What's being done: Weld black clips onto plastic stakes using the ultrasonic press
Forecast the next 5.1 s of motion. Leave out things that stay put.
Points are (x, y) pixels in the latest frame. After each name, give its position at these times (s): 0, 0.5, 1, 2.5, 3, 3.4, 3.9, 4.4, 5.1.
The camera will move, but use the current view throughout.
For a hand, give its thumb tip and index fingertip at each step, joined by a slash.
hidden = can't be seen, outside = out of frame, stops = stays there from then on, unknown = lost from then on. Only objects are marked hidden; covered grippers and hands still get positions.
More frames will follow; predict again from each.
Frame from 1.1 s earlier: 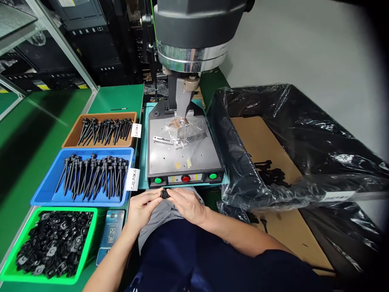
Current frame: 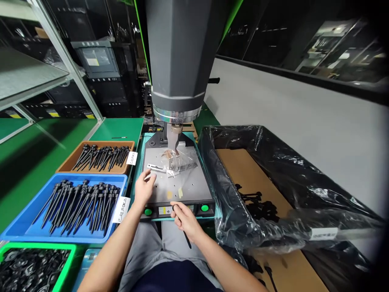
black plastic stake with clip: (183, 229) (178, 229) hidden (173, 156) stops
clear plastic film: (178, 162) (176, 166) (174, 164) (175, 168) (181, 165) (178, 163) (169, 154) stops
left hand: (155, 174)/(152, 169) (164, 177)/(161, 177) (173, 179)/(171, 168) (168, 181)/(166, 173) (164, 166)/(168, 166) (156, 152)/(159, 152) (157, 152)/(144, 148) (159, 157)/(143, 151) (156, 157)/(148, 153)
right hand: (174, 205)/(170, 204) (168, 205)/(164, 207) (167, 171)/(165, 168) (172, 182)/(178, 167) (193, 171)/(190, 172) (196, 165)/(193, 167) (192, 155)/(192, 158) (194, 159)/(195, 160) (193, 160)/(194, 161)

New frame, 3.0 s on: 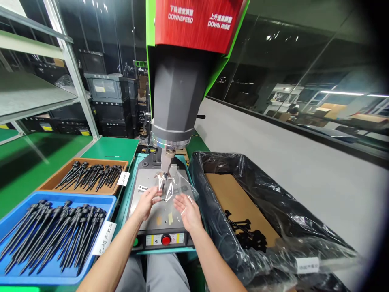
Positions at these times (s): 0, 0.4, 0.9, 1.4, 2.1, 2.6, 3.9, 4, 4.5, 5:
clear plastic film: (173, 187) (170, 185) (162, 175) (162, 177) (161, 177) (162, 180) (167, 178) stops
left hand: (157, 187)/(160, 187) (150, 173)/(152, 172) (151, 172)/(138, 167) (152, 177)/(137, 170) (150, 177)/(142, 173) (149, 186)/(148, 187) (167, 180)/(166, 177) (167, 181)/(168, 177) (166, 186)/(171, 177) (166, 188)/(168, 178)
right hand: (184, 194)/(181, 194) (187, 188)/(184, 189) (183, 178)/(184, 180) (185, 182)/(186, 183) (184, 183)/(185, 184) (189, 188)/(188, 190) (192, 209)/(191, 211) stops

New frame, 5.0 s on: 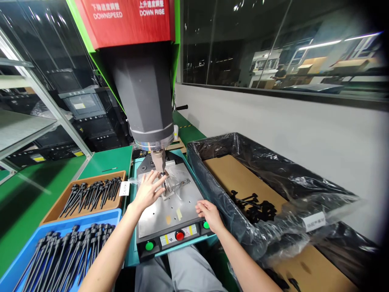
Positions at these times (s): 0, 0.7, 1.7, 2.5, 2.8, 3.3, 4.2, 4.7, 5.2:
black plastic stake with clip: (163, 180) (163, 180) (163, 180) (163, 180) (163, 180) (166, 178) (165, 180) (167, 212) (154, 224)
clear plastic film: (166, 179) (162, 181) (162, 181) (160, 185) (158, 183) (156, 185) (154, 186) (160, 188) (160, 188)
left hand: (165, 189)/(165, 179) (147, 242)/(138, 231) (145, 245)/(139, 232) (157, 195)/(160, 193) (150, 190)/(153, 191) (144, 188)/(144, 189) (141, 191)/(136, 191) (150, 211)/(149, 212) (154, 236)/(156, 236)
right hand: (197, 203)/(197, 204) (211, 224)/(214, 215) (208, 225)/(214, 214) (162, 203)/(162, 196) (163, 190)/(165, 185) (164, 181)/(167, 173) (166, 181)/(166, 176) (164, 214)/(165, 204) (158, 225)/(159, 212)

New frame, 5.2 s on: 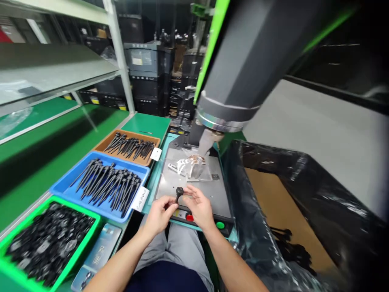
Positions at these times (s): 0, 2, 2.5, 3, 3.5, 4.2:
black plastic stake: hidden hidden hidden hidden (175, 216) (183, 213)
small black clip: hidden hidden (113, 217) (165, 215) (168, 211) (177, 209)
left hand: (175, 204)/(176, 205) (60, 220)/(60, 224) (114, 219)/(114, 214) (168, 221)/(166, 211) (170, 216)/(169, 208) (178, 212)/(177, 205)

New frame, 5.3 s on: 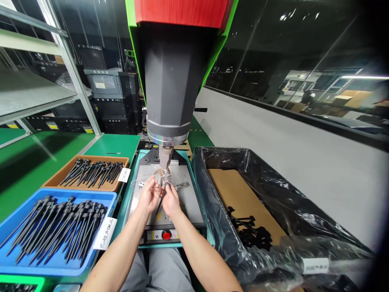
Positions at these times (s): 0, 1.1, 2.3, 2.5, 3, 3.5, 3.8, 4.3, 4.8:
black plastic stake: (160, 202) (163, 177) stops
small black clip: (165, 186) (164, 171) (165, 172) (165, 172) (165, 172) (165, 172) (165, 172) hidden hidden
left hand: (154, 180)/(153, 177) (157, 173)/(150, 165) (159, 175)/(151, 167) (158, 176)/(153, 169) (146, 180)/(149, 178) (147, 188)/(150, 187) (138, 222)/(135, 218) (133, 235)/(125, 224) (132, 232)/(126, 223)
right hand: (168, 184)/(165, 182) (165, 170)/(163, 168) (178, 172)/(174, 173) (179, 173)/(174, 174) (180, 175)/(173, 176) (182, 177)/(174, 178) (190, 207)/(190, 205) (198, 232)/(205, 219) (197, 232)/(206, 219)

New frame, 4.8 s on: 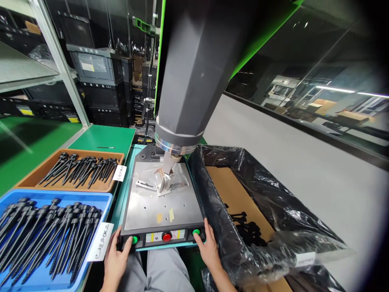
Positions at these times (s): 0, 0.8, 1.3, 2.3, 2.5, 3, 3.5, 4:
clear plastic film: (165, 178) (167, 179) (168, 180) (157, 181) (157, 183) (164, 185) stops
black plastic stake: (164, 180) (164, 180) (164, 180) (165, 179) (169, 177) (170, 211) (164, 222) (48, 234)
small black clip: hidden hidden hidden (168, 171) (171, 170) (172, 200) (165, 214) (52, 228)
left hand: (130, 236)/(122, 226) (157, 189)/(157, 188) (153, 186)/(153, 186) (150, 184)/(149, 186) (150, 186)/(149, 189) (151, 202)/(151, 202) (166, 227)/(164, 222) (49, 240)/(51, 235)
right hand: (197, 232)/(205, 218) (198, 232)/(204, 218) (199, 227)/(202, 218) (166, 172)/(167, 168) (169, 172)/(169, 169) (169, 204)/(170, 195) (162, 219)/(164, 208) (159, 231)/(156, 223)

